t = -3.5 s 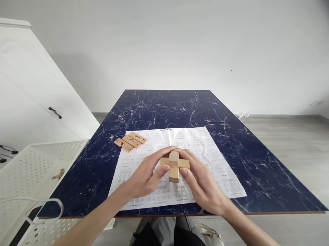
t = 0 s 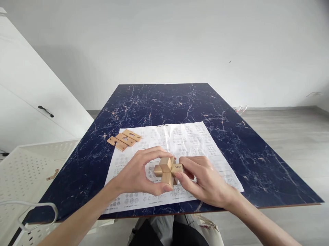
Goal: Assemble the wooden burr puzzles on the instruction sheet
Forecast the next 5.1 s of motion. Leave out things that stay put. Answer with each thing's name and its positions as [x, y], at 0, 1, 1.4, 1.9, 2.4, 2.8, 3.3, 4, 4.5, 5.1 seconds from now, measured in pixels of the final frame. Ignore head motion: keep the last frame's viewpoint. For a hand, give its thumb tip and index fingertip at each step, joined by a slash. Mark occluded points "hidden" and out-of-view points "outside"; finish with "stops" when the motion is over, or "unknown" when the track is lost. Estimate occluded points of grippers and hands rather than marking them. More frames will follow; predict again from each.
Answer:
small notched wooden block with rounded neck: [169, 170] [166, 175] [168, 163] [170, 156] [169, 147] [157, 152] stops
small notched wooden block: [167, 167] [167, 181] [166, 171] [169, 154] [157, 146] [130, 147] [144, 158] [155, 158] [173, 149] [165, 151]
small notched wooden block marked 3: [167, 176] [161, 175] [159, 168] [159, 156] [150, 148] [120, 148] [135, 158] [145, 162] [143, 154] [153, 153]
left hand: [173, 190]/[175, 163] [165, 175]/[162, 183] [161, 164]/[172, 174] [159, 153]/[175, 149] [150, 142]/[159, 140] [115, 139]/[136, 146] [129, 147]/[146, 153] [146, 149]/[155, 165] [150, 160]/[150, 141] [161, 164]/[160, 140]
right hand: [174, 172]/[190, 182] [171, 180]/[182, 183] [169, 181]/[173, 161] [166, 167]/[164, 145] [159, 160]/[165, 133] [152, 162]/[154, 142] [144, 160]/[141, 160] [156, 159]/[150, 160] [177, 143]/[179, 149] [170, 147]/[168, 144]

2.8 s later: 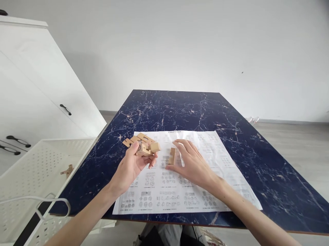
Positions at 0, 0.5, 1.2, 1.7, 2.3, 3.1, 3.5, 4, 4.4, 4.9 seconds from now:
small notched wooden block with rounded neck: [172, 156] [173, 156] [175, 156] [175, 156] [175, 155] [138, 166] [127, 155] [125, 157] [123, 157] [123, 155]
small notched wooden block: [152, 148] [164, 160] [174, 162] [189, 155] [179, 156] [142, 163] [131, 152] [130, 152] [127, 153] [126, 153]
small notched wooden block marked 3: [143, 149] [155, 160] [165, 165] [160, 157] [168, 156] [131, 168] [122, 158] [120, 160] [118, 160] [117, 159]
left hand: [140, 140]/[156, 148] [151, 149]/[164, 156] [167, 152]/[173, 168] [167, 164]/[166, 145] [177, 169]/[175, 144] [149, 171]/[140, 157] [138, 156]/[124, 150] [133, 161]/[120, 148] [132, 159]/[119, 147] [130, 160]/[116, 148]
right hand: [167, 166]/[169, 146] [165, 162]/[161, 163] [176, 163]/[169, 163] [195, 149]/[195, 156] [185, 152]/[182, 150] [191, 161]/[185, 155] [191, 161]/[185, 157] [207, 176]/[200, 173] [221, 182]/[215, 179] [219, 182]/[214, 179]

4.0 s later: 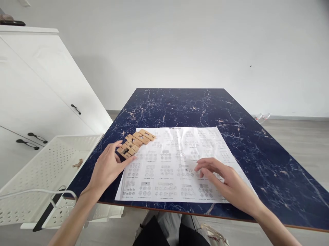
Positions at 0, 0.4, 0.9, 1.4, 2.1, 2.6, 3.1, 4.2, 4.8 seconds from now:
flat wooden slat with narrow notch: [134, 141] [134, 141] [134, 141] [134, 141] [136, 142] [143, 138] hidden [162, 151] [163, 147]
flat wooden slat with wide C-shaped notch: [141, 138] [141, 138] [141, 138] [141, 138] [141, 138] [149, 131] [156, 128] [171, 145] [172, 140]
flat wooden slat with oval slot: [147, 135] [147, 135] [147, 135] [147, 135] [147, 135] [154, 131] [161, 130] [179, 149] [182, 143]
left hand: [134, 155]/[123, 143] [133, 153]/[121, 142] [131, 154]/[119, 143] [126, 144]/[120, 137] [147, 146]/[133, 131] [152, 142]/[145, 126] [170, 144]/[164, 127] [173, 166]/[171, 138] [164, 151]/[159, 155]
right hand: [203, 169]/[197, 166] [217, 175]/[213, 173] [215, 175]/[211, 173] stops

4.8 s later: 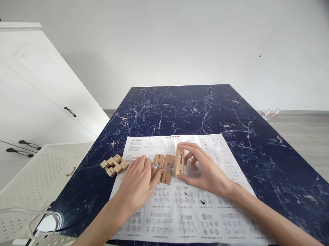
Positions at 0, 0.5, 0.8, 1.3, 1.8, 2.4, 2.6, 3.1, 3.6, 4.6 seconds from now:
flat wooden slat with narrow notch: [158, 164] [171, 148] [174, 153] [174, 158] [175, 159] [174, 158] [175, 161] [179, 164] [182, 170] [160, 141]
flat wooden slat with oval slot: [180, 161] [186, 152] [184, 155] [181, 160] [182, 160] [181, 160] [180, 164] [177, 167] [175, 172] [157, 146]
left hand: [159, 169]/[153, 174] [166, 145]/[162, 156] [169, 148]/[162, 160] [170, 152]/[161, 163] [169, 152]/[162, 164] [167, 151]/[164, 164] [168, 154]/[165, 167] [171, 155]/[170, 169] [174, 159]/[175, 172] [154, 140]/[153, 154]
right hand: [179, 174]/[178, 148] [183, 168]/[188, 142] [183, 174]/[189, 141] [183, 180]/[185, 146] [182, 181]/[187, 147] [181, 181]/[188, 150] [182, 184]/[186, 150] [179, 188]/[185, 153] [176, 192]/[181, 158] [171, 191]/[162, 170]

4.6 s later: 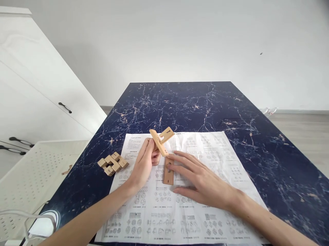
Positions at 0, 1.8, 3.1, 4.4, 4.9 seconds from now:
flat wooden slat with narrow notch: [161, 138] [162, 194] [158, 190] [162, 199] [162, 200]
flat wooden slat with wide C-shaped notch: [169, 170] [183, 186] [184, 189] [176, 195] [174, 196]
flat wooden slat with oval slot: [159, 143] [169, 183] [168, 184] [173, 191] [173, 193]
left hand: [155, 137]/[154, 152] [179, 169]/[179, 181] [178, 162]/[180, 190] [182, 186]/[170, 196] [181, 194]/[178, 202]
right hand: [173, 190]/[164, 168] [194, 225]/[186, 160] [194, 218]/[185, 163] [185, 221]/[178, 176] [184, 223]/[176, 181]

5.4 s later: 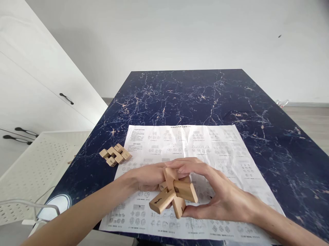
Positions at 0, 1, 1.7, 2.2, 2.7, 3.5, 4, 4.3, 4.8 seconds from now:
small notched wooden block with rounded neck: [115, 155] [115, 155] [113, 158] [112, 159] [124, 158] [173, 150] stops
small notched wooden block: [122, 152] [122, 152] [119, 154] [116, 155] [129, 155] [180, 149] [194, 139] [189, 144] [186, 147]
small notched wooden block marked 3: [108, 158] [108, 158] [108, 158] [111, 162] [120, 160] [165, 149] [169, 139] [165, 133] [157, 129]
flat wooden slat with narrow notch: [167, 194] [167, 209] [244, 136] [253, 137] [253, 136] stops
flat wooden slat with wide C-shaped notch: [174, 193] [172, 207] [246, 137] [251, 134] [251, 133] stops
flat wooden slat with oval slot: [179, 189] [178, 205] [251, 139] [256, 137] [256, 134] stops
left hand: [191, 183]/[180, 191] [191, 195]/[176, 199] [134, 158]/[132, 156] [127, 160]/[114, 146] [137, 160]/[126, 141] [173, 165]/[173, 141] [177, 154]/[173, 128] [172, 143]/[168, 121] [160, 129]/[163, 120]
right hand: [181, 215]/[176, 174] [183, 241]/[178, 187] [245, 160]/[266, 128] [246, 146]/[266, 130] [242, 152]/[251, 133] [180, 159]/[177, 139] [189, 153]/[193, 131] [183, 156]/[185, 137] [182, 155]/[180, 135]

